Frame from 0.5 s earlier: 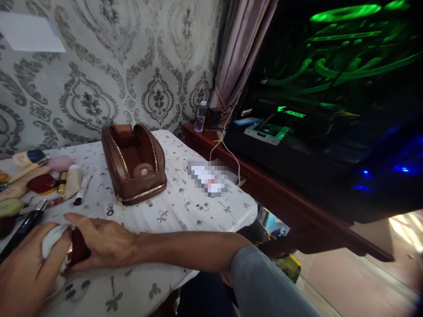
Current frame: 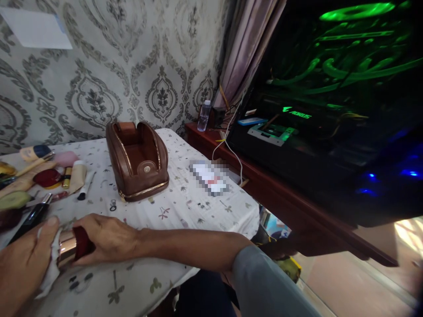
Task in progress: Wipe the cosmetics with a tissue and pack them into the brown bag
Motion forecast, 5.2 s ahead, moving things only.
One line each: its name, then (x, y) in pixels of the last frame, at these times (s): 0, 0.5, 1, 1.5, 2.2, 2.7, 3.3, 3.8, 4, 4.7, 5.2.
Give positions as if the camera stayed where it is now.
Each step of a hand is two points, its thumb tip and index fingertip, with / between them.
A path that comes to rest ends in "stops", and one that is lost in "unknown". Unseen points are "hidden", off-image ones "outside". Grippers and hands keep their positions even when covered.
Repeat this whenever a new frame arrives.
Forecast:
red cosmetic jar with gold lid: (74, 245) (93, 226) (78, 222) (91, 226) (69, 226) (79, 215) (62, 234) (69, 227) (74, 220) (86, 213) (84, 216)
white tissue: hidden hidden (49, 229) (63, 242) (49, 244) (57, 233) (41, 256) (37, 257) (47, 251) (71, 229) (83, 232)
right hand: (68, 274)/(67, 229) (74, 251)/(75, 220) (65, 238)/(77, 219) (61, 261)/(71, 231) (58, 240)/(73, 220) (66, 233)/(78, 214) (58, 255)/(61, 221) (63, 242)/(74, 215) (70, 226)/(76, 209) (73, 225)/(78, 206) (87, 228)/(67, 200)

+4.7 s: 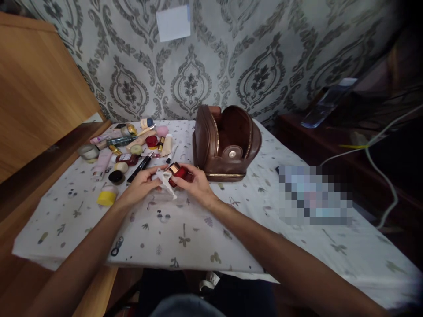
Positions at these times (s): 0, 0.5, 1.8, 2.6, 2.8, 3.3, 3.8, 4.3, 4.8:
red cosmetic jar with gold lid: (178, 173) (176, 175) (175, 182) (171, 191) (168, 192) (179, 191) (182, 191) (177, 190) (177, 189)
white tissue: (165, 180) (172, 186) (165, 188) (156, 177) (156, 177) (165, 185) (166, 191) (159, 188) (162, 182)
left hand: (166, 180)/(169, 167) (171, 179)/(170, 163) (161, 174)/(162, 171) (161, 180)/(162, 171) (159, 180)/(161, 172) (160, 187)/(168, 179) (161, 192)/(172, 192) (156, 193)/(167, 188) (159, 185)/(169, 182)
right hand: (171, 178)/(173, 166) (175, 184)/(171, 159) (167, 196)/(167, 170) (166, 191)/(167, 185) (163, 209)/(166, 185) (167, 198)/(178, 191) (169, 199)/(179, 192) (170, 198)/(173, 185) (171, 197)/(175, 180)

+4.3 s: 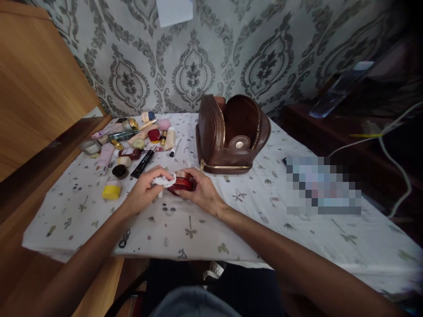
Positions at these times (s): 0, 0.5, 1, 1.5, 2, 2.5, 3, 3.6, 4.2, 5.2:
white tissue: (165, 181) (167, 175) (164, 178) (163, 174) (166, 190) (164, 182) (168, 181) (170, 183) (176, 180) (171, 183)
left hand: (161, 186)/(172, 181) (164, 178)/(174, 174) (161, 183)/(172, 178) (161, 179)/(169, 174) (163, 193)/(172, 188) (159, 186)/(171, 183) (165, 185)/(175, 180) (168, 189)/(178, 183) (171, 185)/(184, 183) (171, 187)/(179, 180)
right hand: (175, 191)/(178, 178) (177, 190)/(180, 173) (179, 189)/(180, 173) (178, 188)/(183, 174) (181, 193)/(176, 173) (175, 190)/(180, 175) (182, 190)/(184, 173) (183, 194)/(184, 173) (185, 191)/(188, 174) (187, 191)/(187, 175)

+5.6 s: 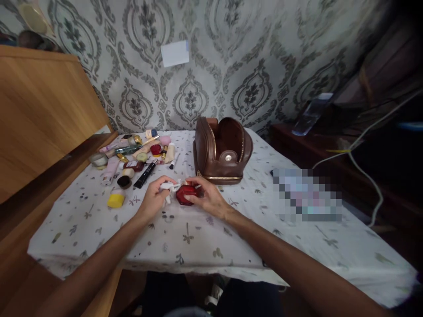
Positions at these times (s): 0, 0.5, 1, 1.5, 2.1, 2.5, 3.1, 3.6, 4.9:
red cosmetic jar with gold lid: (187, 194) (184, 195) (184, 195) (179, 190) (186, 190) (186, 189) (191, 191) (190, 186) (186, 192)
white tissue: (170, 188) (167, 196) (166, 191) (158, 184) (169, 186) (167, 187) (182, 189) (191, 198) (175, 178)
left hand: (169, 193)/(175, 186) (167, 199)/(173, 192) (166, 195)/(173, 188) (158, 187)/(165, 183) (167, 189)/(174, 185) (166, 190)/(174, 183) (173, 190)/(187, 183) (186, 199)/(192, 197) (171, 180)/(180, 183)
right hand: (185, 196)/(184, 183) (184, 198)/(184, 183) (183, 204)/(183, 183) (176, 196)/(181, 185) (181, 195)/(184, 183) (187, 184)/(186, 179) (191, 179)/(188, 179) (194, 176)/(191, 176) (179, 209)/(182, 185)

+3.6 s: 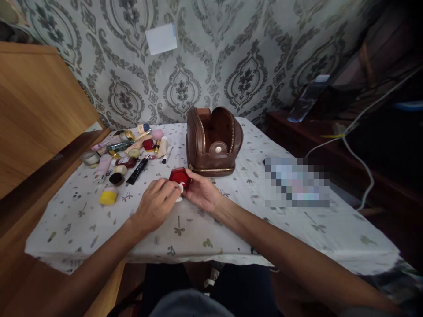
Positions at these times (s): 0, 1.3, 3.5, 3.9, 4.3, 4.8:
red cosmetic jar with gold lid: (180, 180) (175, 187) hidden hidden hidden hidden
white tissue: (180, 192) (163, 173) (164, 174) (162, 173) (163, 170) (160, 171)
left hand: (175, 193)/(181, 191) (159, 175)/(169, 177) (165, 171)/(168, 169) (164, 171)/(168, 169) (162, 172)/(167, 170) (159, 177)/(165, 173)
right hand: (183, 170)/(180, 170) (167, 204)/(171, 179) unknown

